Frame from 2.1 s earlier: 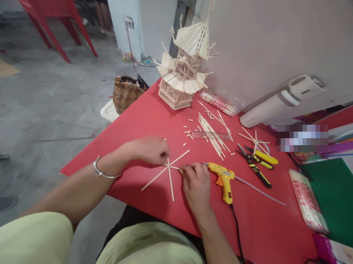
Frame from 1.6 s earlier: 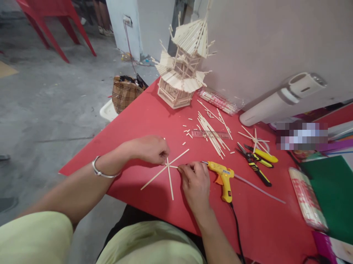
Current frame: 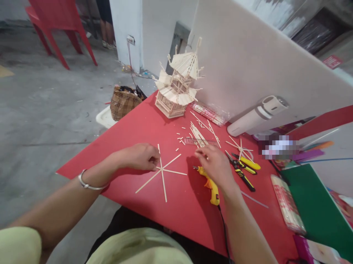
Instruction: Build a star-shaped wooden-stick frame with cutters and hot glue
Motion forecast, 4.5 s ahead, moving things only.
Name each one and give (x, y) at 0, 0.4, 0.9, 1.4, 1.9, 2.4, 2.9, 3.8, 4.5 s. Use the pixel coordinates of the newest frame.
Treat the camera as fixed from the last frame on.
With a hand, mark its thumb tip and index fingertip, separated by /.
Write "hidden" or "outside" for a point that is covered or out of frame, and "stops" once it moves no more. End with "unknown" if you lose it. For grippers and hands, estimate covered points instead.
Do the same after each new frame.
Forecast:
six-spoke wooden stick star frame: (162, 169) (162, 170) (165, 177) (166, 179) (166, 179) (167, 179) (165, 176) stops
clear plastic ruler: (201, 142) (201, 142) (201, 142) (199, 141) (219, 144) (210, 155) (198, 175) (183, 168) (210, 183)
left hand: (155, 167)/(152, 167) (155, 168)/(151, 173) (155, 181)/(150, 187) (168, 153)/(166, 156) (178, 154)/(175, 158) (168, 160)/(170, 166) (158, 156)/(156, 162) (160, 155)/(157, 160) (166, 144)/(164, 147)
right hand: (197, 154)/(194, 155) (168, 188)/(170, 180) (191, 167)/(186, 165) (202, 143)/(204, 140) (223, 151)/(221, 146) (213, 163)/(211, 157) (202, 184)/(200, 176) (188, 170)/(185, 174) (209, 189)/(218, 183)

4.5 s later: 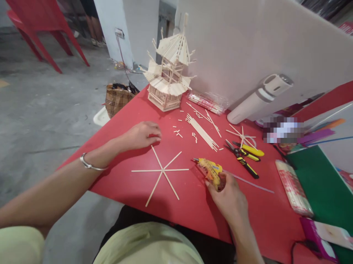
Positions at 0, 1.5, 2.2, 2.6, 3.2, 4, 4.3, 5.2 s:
clear plastic ruler: (210, 173) (173, 141) (175, 128) (158, 117) (162, 134) (170, 141) (171, 142) (169, 144)
left hand: (160, 138)/(159, 142) (156, 134)/(160, 134) (160, 133)/(159, 134) (161, 127)/(159, 130) (152, 124)/(150, 125) (156, 132)/(157, 133) (156, 135)/(158, 135) (155, 138)/(156, 139)
right hand: (209, 180)/(218, 173) (191, 149)/(187, 144) (189, 121)/(184, 123) (166, 117)/(169, 111) (183, 134)/(178, 133) (189, 141)/(183, 138) (190, 145)/(184, 141) (189, 147)/(184, 142)

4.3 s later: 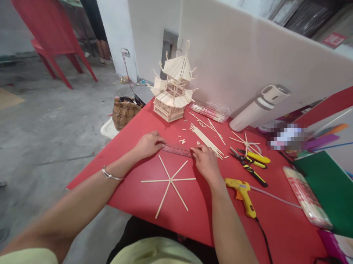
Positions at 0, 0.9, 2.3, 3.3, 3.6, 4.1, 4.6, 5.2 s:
right hand: (197, 153)/(190, 150) (196, 156)/(190, 151) (191, 156)/(188, 151) (190, 159)/(190, 151) (190, 159)/(189, 152) (187, 159)/(189, 152) stops

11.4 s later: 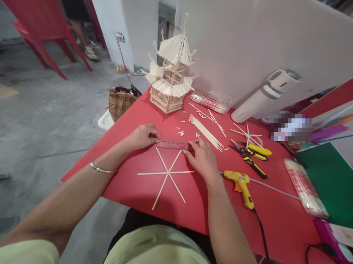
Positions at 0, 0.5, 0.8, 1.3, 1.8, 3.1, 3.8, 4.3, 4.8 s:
clear plastic ruler: (174, 145) (173, 145) (173, 144) (174, 145) (174, 145) (174, 145) (173, 145) (176, 140) (203, 168)
left hand: (158, 140)/(158, 141) (159, 138)/(159, 139) (160, 138)/(159, 137) (159, 140)/(159, 140) (159, 140)/(159, 140) (159, 140)/(158, 141) (159, 140)/(158, 141) (162, 134)/(158, 134) (161, 131)/(157, 132)
right hand: (185, 150)/(189, 144) (188, 148)/(189, 142) (188, 148)/(189, 143) (188, 148)/(189, 143) (188, 148)/(189, 143) (189, 148)/(189, 144) (188, 148)/(189, 145) (193, 141)/(196, 142) (218, 180)/(215, 177)

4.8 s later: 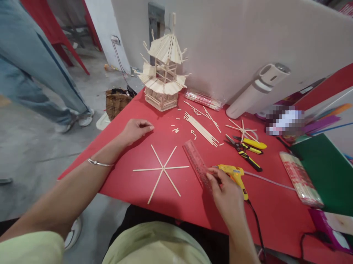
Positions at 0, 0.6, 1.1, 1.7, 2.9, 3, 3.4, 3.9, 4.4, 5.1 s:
right hand: (211, 173)/(208, 171) (206, 185)/(204, 180) (206, 181)/(203, 176) (207, 182)/(202, 176) stops

